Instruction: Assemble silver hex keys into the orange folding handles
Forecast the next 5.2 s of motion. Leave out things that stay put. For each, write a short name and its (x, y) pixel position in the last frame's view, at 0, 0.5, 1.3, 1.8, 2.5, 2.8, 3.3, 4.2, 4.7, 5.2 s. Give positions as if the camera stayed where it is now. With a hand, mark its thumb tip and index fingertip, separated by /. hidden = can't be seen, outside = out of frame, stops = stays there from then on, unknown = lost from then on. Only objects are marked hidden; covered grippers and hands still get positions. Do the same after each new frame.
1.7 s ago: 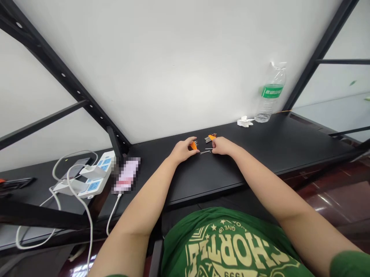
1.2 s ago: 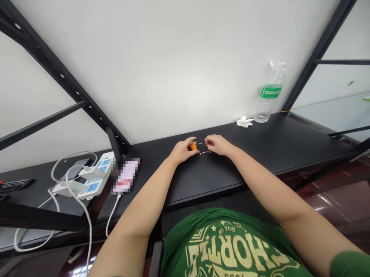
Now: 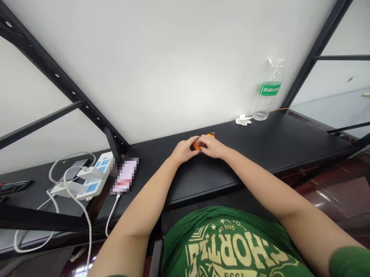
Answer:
thin silver hex key: (203, 151) (203, 151) (200, 146) (200, 146) (199, 145) (199, 143) (199, 146) hidden hidden hidden
tiny silver hex key: (201, 152) (201, 152) (201, 152) (201, 152) (201, 152) (201, 152) (202, 153) (203, 154) (202, 151) (199, 145)
right hand: (201, 147)/(199, 148) (210, 150)/(210, 151) (206, 146)/(203, 148) (204, 145)/(201, 147) (200, 145)/(197, 147) (202, 142)/(202, 143) (200, 147)/(200, 150) (209, 156)/(209, 154) (207, 152)/(207, 151) (203, 145)/(200, 147)

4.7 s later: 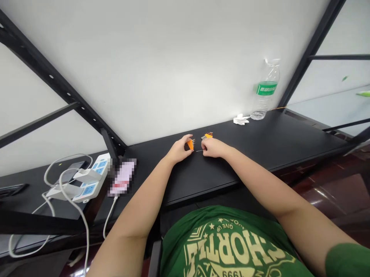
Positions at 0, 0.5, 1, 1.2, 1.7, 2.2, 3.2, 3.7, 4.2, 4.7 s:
orange hex key holder: (208, 136) (208, 136) (208, 136) (208, 136) (208, 136) (208, 136) (207, 137) (204, 143) (194, 147) (195, 147)
left hand: (192, 151)/(192, 135) (192, 151)/(192, 136) (191, 150)/(191, 136) (191, 151)/(191, 136) (192, 151)/(192, 136) (194, 150)/(193, 137) (188, 148)/(191, 140) (191, 148)/(192, 144) (196, 151)/(195, 148) (195, 150)/(195, 143)
right hand: (205, 152)/(205, 151) (201, 145)/(198, 147) (201, 145)/(198, 147) (201, 144)/(198, 147) (200, 145)/(197, 148) (196, 147)/(196, 149) (211, 139)/(208, 136) (209, 142)/(207, 141) (199, 146)/(199, 147) (202, 149)/(202, 148)

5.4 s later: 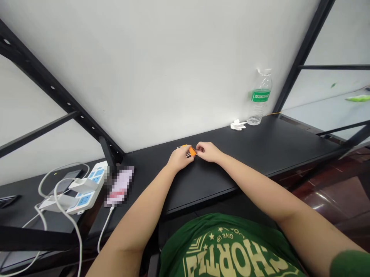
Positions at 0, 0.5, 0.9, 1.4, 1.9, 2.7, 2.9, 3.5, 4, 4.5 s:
right hand: (199, 153)/(197, 152) (199, 154)/(195, 153) (199, 153)/(198, 153) (206, 147)/(205, 148) (208, 151)/(206, 149) (200, 151)/(195, 148) (198, 150)/(195, 150) (210, 146)/(208, 147) (208, 153)/(205, 152) (200, 151)/(196, 148)

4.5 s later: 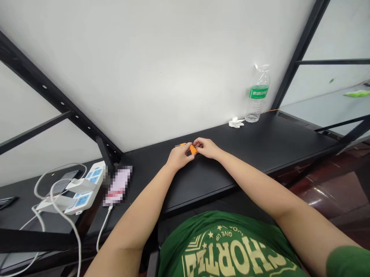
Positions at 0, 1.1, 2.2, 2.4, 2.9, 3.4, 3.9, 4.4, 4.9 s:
right hand: (198, 149)/(193, 147) (199, 148)/(196, 147) (200, 149)/(196, 147) (202, 147)/(198, 146) (208, 148)/(205, 146) (205, 153)/(203, 150) (197, 148)/(194, 149) (203, 145)/(202, 145) (208, 146)/(207, 144)

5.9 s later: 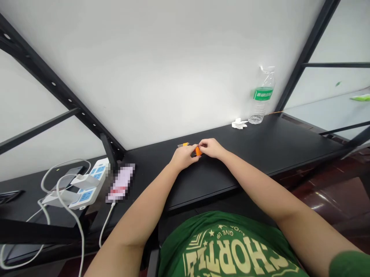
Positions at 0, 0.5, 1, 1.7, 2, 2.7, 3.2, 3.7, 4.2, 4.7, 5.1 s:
orange hex key holder: (198, 151) (190, 146) (188, 144) (187, 145) (187, 145) (192, 147) (193, 148) (189, 147) (189, 149) (188, 147) (192, 149)
large silver hex key: (202, 152) (202, 152) (202, 152) (199, 153) (196, 148) (198, 150) (196, 151) (193, 151) (193, 152) (193, 150) (197, 153)
left hand: (199, 156)/(199, 149) (191, 150)/(190, 140) (189, 150)/(190, 141) (188, 149)/(189, 141) (189, 148)/(188, 140) (194, 151)/(192, 141) (195, 153)/(196, 144) (191, 152)/(191, 143) (191, 153)/(191, 145) (190, 152)/(191, 142) (193, 153)/(195, 144)
right hand: (201, 148)/(199, 149) (212, 148)/(213, 146) (208, 149)/(205, 150) (207, 154)/(206, 155) (203, 148)/(202, 149) (201, 149)/(200, 150) (197, 148)/(197, 149) (206, 151)/(205, 152) (206, 150)/(206, 152) (202, 150)/(199, 151) (200, 148)/(200, 151)

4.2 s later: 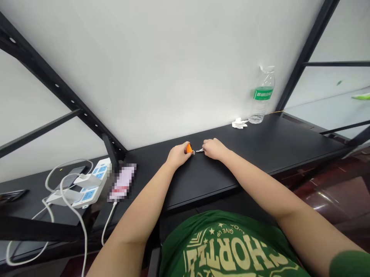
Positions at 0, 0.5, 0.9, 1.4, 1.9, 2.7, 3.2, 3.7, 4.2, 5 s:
right hand: (206, 149)/(206, 152) (203, 150)/(200, 151) (200, 148)/(201, 151) (196, 147)/(196, 148) (205, 151)/(204, 151) (206, 152)/(204, 151) (208, 157)/(207, 155) (205, 155)/(203, 153) (198, 146)/(203, 149) (209, 147)/(208, 149)

